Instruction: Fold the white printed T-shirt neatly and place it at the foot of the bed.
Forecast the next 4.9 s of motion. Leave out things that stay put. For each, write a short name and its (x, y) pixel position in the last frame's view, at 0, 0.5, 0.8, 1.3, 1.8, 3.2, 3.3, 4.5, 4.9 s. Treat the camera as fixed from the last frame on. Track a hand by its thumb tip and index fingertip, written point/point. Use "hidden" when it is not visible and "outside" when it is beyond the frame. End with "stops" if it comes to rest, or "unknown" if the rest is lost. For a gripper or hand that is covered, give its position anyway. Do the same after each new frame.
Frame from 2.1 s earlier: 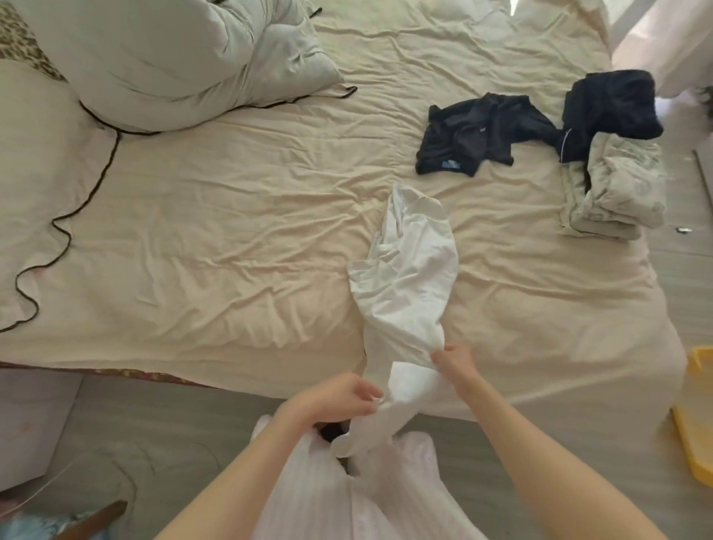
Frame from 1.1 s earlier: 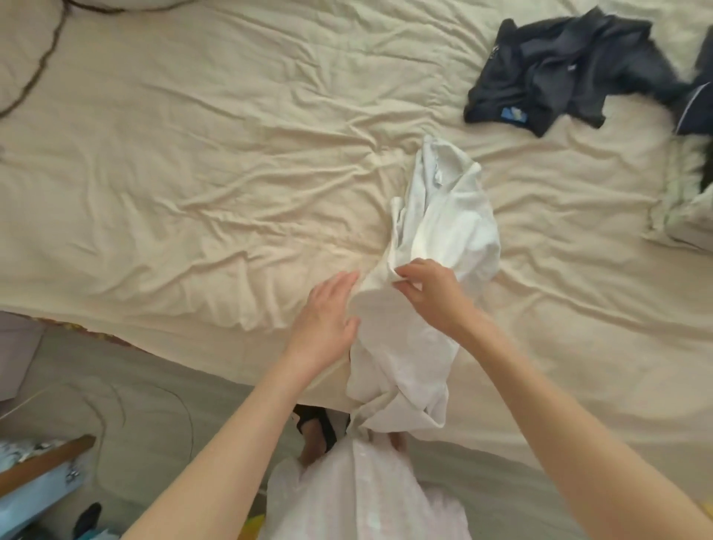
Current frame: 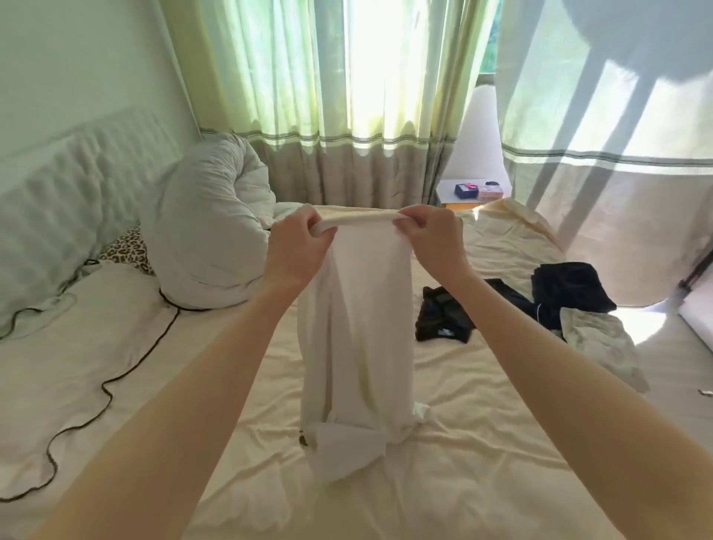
white T-shirt with bear print: (359, 334) (343, 384) (343, 384) (338, 387) (348, 376) (373, 331) (360, 337) (356, 349) (354, 373)
left hand: (332, 224)/(322, 229) (310, 412)/(306, 382) (301, 465)/(305, 448) (295, 449)/(310, 429) (311, 377)/(308, 371) (342, 280)/(329, 284) (315, 260)/(309, 275) (170, 188)/(181, 183) (199, 207)/(212, 200)
right hand: (398, 216)/(392, 212) (371, 379)/(372, 360) (358, 448)/(352, 438) (364, 463)/(359, 460) (363, 329)/(365, 334) (394, 138)/(383, 128) (411, 151)/(405, 144) (439, 149)/(419, 153) (468, 176)/(457, 178)

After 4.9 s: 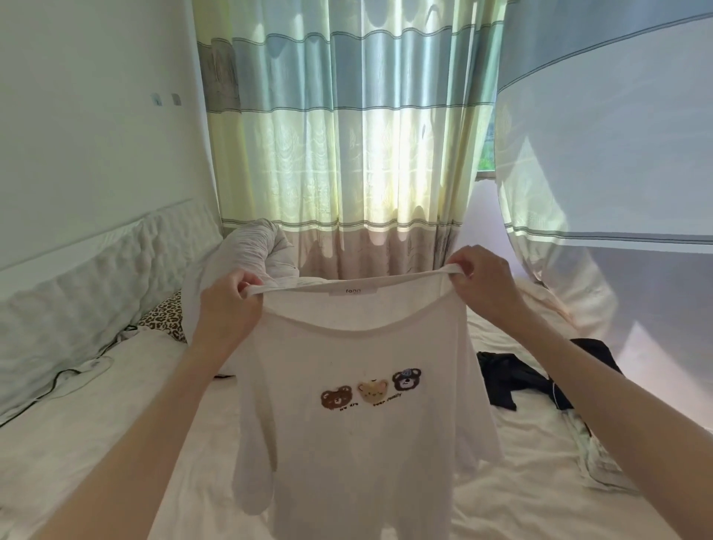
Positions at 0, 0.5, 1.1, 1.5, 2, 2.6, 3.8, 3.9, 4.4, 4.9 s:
white T-shirt with bear print: (365, 434) (356, 460) outside outside (316, 505) (332, 529) (334, 521) (333, 518) (315, 501) (324, 505)
left hand: (253, 288)/(262, 284) (282, 357)/(268, 362) (180, 427)/(113, 473) (123, 470)/(53, 522) (250, 353)/(221, 376) (266, 405)/(259, 405) (210, 439)/(208, 441) (208, 428)/(202, 436) (191, 440)/(193, 441) (203, 447)/(204, 445)
right hand: (455, 268)/(446, 269) (435, 313)/(446, 328) (449, 393)/(498, 412) (448, 450)/(493, 473) (358, 344)/(367, 353) (352, 389)/(355, 386) (287, 410)/(288, 417) (289, 414)/(288, 415) (282, 418)/(291, 411) (206, 489)/(212, 473)

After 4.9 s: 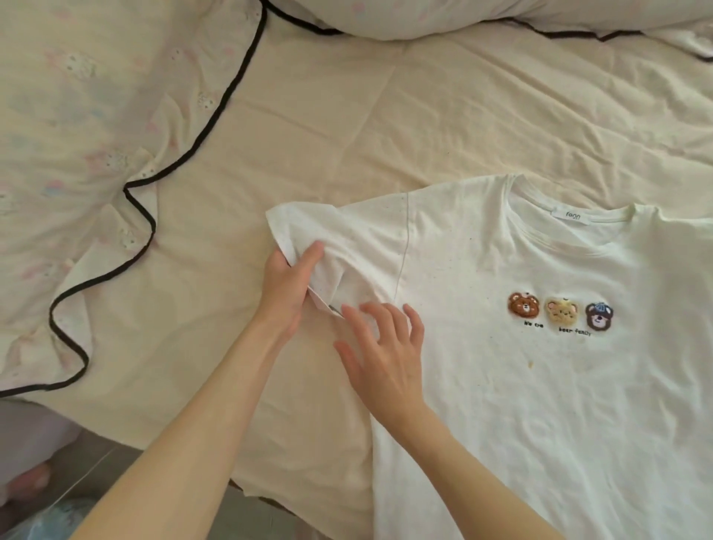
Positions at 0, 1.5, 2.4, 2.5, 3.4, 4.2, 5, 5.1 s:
white T-shirt with bear print: (546, 390) (547, 395) (528, 391) (530, 404) (530, 404) (531, 400) (518, 401) (526, 403)
left hand: (322, 243)/(323, 237) (308, 327)/(310, 318) (253, 314)/(251, 332) (251, 325)/(242, 315) (588, 429)/(581, 382) (567, 435)/(559, 388) (652, 383)/(642, 355) outside
right hand: (343, 337)/(351, 308) (352, 250)/(354, 231) (299, 171)/(297, 166) (314, 192)/(317, 163) outside outside outside outside

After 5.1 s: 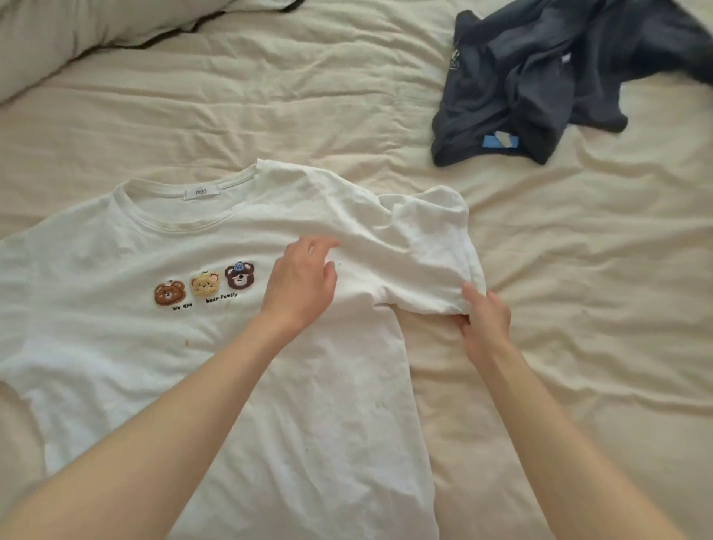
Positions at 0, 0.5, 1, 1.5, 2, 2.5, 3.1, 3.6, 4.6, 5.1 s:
white T-shirt with bear print: (223, 373) (252, 360) (259, 358) (256, 362) (255, 376) (246, 376) (259, 357) (234, 365) (200, 395) (151, 399)
left hand: (328, 261)/(334, 238) (452, 181)/(451, 188) (439, 172)/(427, 163) (422, 156)/(424, 156) (235, 194)/(270, 201) (324, 191)/(309, 176) (339, 154)/(333, 166) (298, 211)/(286, 219) outside outside
right hand: (459, 287)/(456, 284) (465, 293)/(456, 290) (474, 286)/(472, 286) (471, 297)/(470, 292) (336, 297)/(315, 289) (385, 288)/(374, 319) (398, 285)/(389, 280) (341, 323)/(344, 317) (130, 388)/(142, 341) (20, 418)/(26, 379)

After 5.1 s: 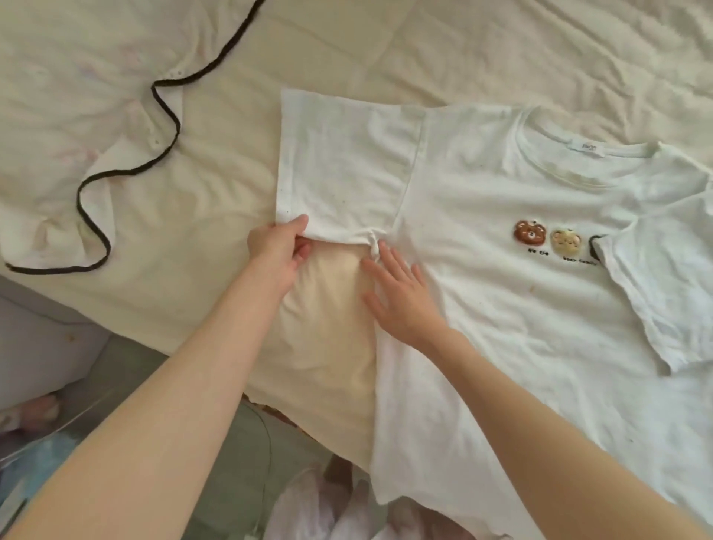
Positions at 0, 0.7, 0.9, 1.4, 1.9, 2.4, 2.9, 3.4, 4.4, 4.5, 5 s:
white T-shirt with bear print: (540, 334) (538, 338) (537, 332) (537, 332) (539, 326) (535, 327) (541, 330) (528, 324) (536, 326) (537, 326) (550, 335)
left hand: (310, 219)/(303, 218) (414, 300)/(430, 284) (406, 267)/(405, 243) (407, 253)/(397, 245) (400, 251)/(387, 247) (397, 257)/(386, 246) (387, 286)/(373, 279) (481, 312)/(486, 271) (478, 306)/(475, 300) (469, 323)/(467, 305) (386, 376)/(383, 374)
right hand: (362, 288)/(362, 252) (520, 204)/(542, 197) (488, 156)/(523, 149) (462, 117)/(473, 120) (414, 211)/(420, 183) (526, 202)/(527, 192) (549, 188)/(540, 201) (526, 217)/(527, 219) (514, 260)/(516, 229) (522, 264)/(526, 231) (666, 454)/(676, 427)

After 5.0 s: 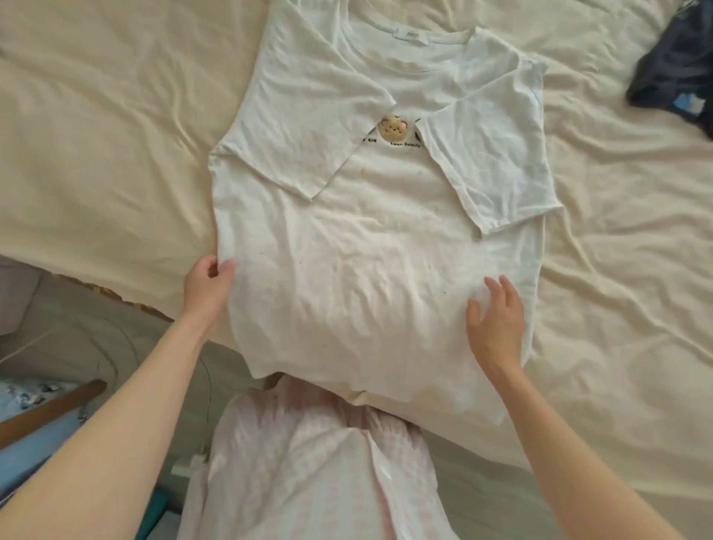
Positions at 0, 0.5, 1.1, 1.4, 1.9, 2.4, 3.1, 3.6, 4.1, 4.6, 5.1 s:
white T-shirt with bear print: (379, 212) (382, 226) (378, 244) (383, 244) (383, 242) (383, 245) (381, 262) (380, 270) (378, 267) (379, 280) (417, 193)
left hand: (232, 259)/(234, 260) (249, 358)/(245, 350) (182, 382)/(191, 386) (202, 391)/(204, 393) (205, 389)/(203, 372) (200, 397)/(190, 384) (133, 402)/(148, 385) (115, 406)/(122, 384) (119, 404)/(119, 384) (110, 415)/(119, 395) (83, 108)/(64, 102)
right hand: (475, 302)/(489, 281) (491, 388)/(492, 386) (540, 411)/(534, 408) (529, 421)/(528, 422) (511, 426)/(502, 411) (507, 402)/(504, 403) (553, 441)/(575, 452) (581, 448)/(590, 454) (538, 437)/(539, 447) (560, 455)/(557, 454) (690, 235)/(689, 226)

